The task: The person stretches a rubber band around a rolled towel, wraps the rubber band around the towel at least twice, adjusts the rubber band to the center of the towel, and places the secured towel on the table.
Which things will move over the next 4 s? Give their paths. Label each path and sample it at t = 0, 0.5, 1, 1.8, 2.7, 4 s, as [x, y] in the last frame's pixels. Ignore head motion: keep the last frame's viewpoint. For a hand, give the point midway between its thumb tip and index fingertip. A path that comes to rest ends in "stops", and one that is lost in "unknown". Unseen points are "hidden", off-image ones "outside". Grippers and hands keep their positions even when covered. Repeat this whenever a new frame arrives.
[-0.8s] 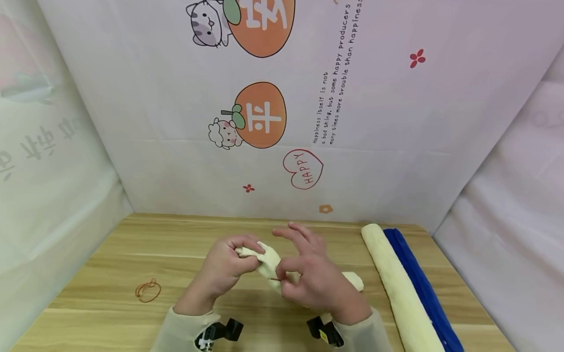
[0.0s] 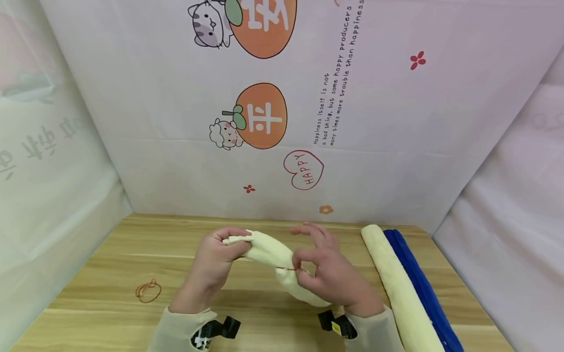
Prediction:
cream rolled towel: [285, 270] [280, 252] [286, 249] [283, 250] [282, 251] [280, 263]
red rubber band: [285, 269] [280, 251] [286, 247] [274, 247] [284, 249] [287, 263]
left hand: [256, 241] [251, 229] [259, 224] [251, 222] [267, 249] [274, 268]
right hand: [304, 270] [284, 260] [291, 256] [293, 254] [293, 255] [299, 264]

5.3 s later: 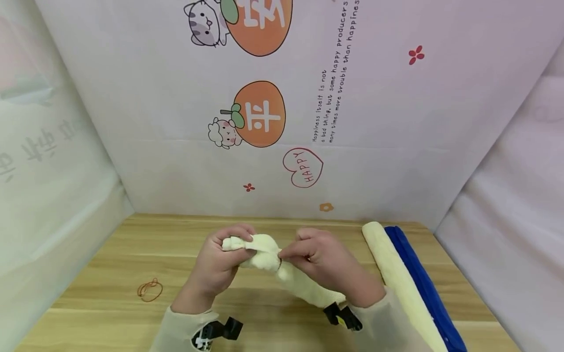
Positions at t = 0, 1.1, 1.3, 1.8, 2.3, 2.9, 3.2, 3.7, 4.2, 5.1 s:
cream rolled towel: [285, 270] [281, 266] [282, 265] [285, 259] [284, 260] [290, 259] [279, 259] [277, 257] [276, 255] [275, 263]
red rubber band: [279, 261] [279, 260] [282, 258] [288, 256] [287, 256] [295, 257] [283, 254] [277, 254] [275, 253] [277, 262]
left hand: [259, 247] [249, 242] [246, 242] [236, 234] [250, 231] [272, 230] [267, 229] [259, 223] stops
right hand: [288, 260] [292, 259] [294, 257] [306, 259] [290, 262] [292, 267] [286, 261] [287, 263] [281, 255] [291, 266]

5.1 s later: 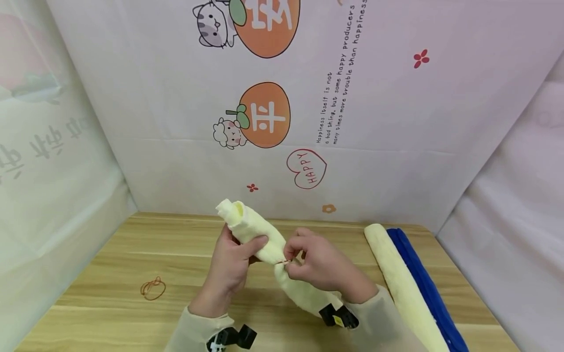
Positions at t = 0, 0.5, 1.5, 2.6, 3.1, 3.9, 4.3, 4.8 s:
cream rolled towel: [279, 263] [278, 262] [281, 266] [279, 248] [281, 254] [281, 249] [282, 243] [279, 236]
red rubber band: [282, 262] [281, 261] [284, 262] [278, 246] [279, 253] [281, 247] [282, 241] [278, 233]
left hand: [265, 227] [258, 225] [285, 246] [279, 234] [280, 237] [267, 226] [278, 229] [274, 226]
right hand: [296, 266] [297, 266] [297, 273] [289, 246] [290, 252] [287, 252] [293, 244] [298, 245]

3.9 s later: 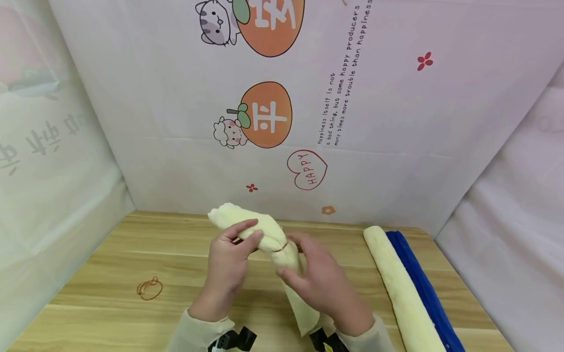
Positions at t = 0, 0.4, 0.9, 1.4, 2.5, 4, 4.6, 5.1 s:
cream rolled towel: [281, 250] [282, 245] [280, 237] [281, 239] [285, 248] [277, 253] [278, 260] [281, 259]
red rubber band: [281, 248] [282, 243] [279, 234] [280, 237] [284, 248] [276, 252] [278, 259] [282, 257]
left hand: [268, 227] [278, 230] [274, 227] [276, 231] [282, 238] [280, 237] [280, 239] [276, 236]
right hand: [288, 253] [294, 246] [298, 247] [302, 247] [294, 249] [285, 253] [286, 257] [297, 255]

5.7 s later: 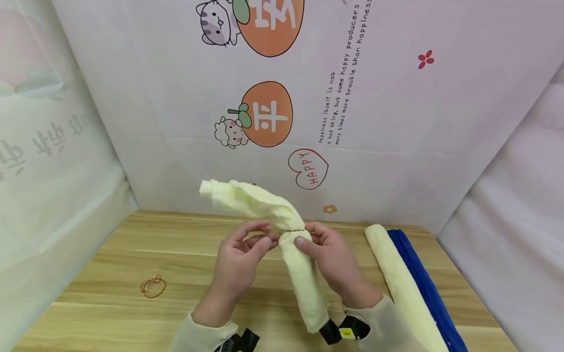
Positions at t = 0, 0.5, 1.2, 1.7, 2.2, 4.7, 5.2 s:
cream rolled towel: [293, 234] [284, 248] [284, 247] [287, 253] [285, 240] [274, 224] [268, 222]
red rubber band: [293, 230] [285, 246] [283, 247] [286, 253] [285, 239] [274, 224] [268, 222]
left hand: [278, 228] [281, 226] [284, 225] [286, 226] [277, 218] [223, 213] [216, 212]
right hand: [298, 238] [291, 255] [289, 247] [297, 256] [296, 245] unknown

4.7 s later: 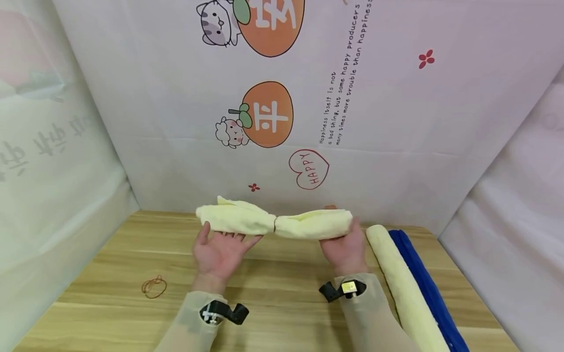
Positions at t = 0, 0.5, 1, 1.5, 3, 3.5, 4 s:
cream rolled towel: [274, 224] [268, 222] [242, 219] [217, 216] [209, 216] stops
red rubber band: [274, 224] [268, 222] [243, 218] [219, 216] [208, 215] stops
left hand: [224, 212] [217, 211] [192, 215] [175, 212] [173, 218] [210, 210] [231, 226]

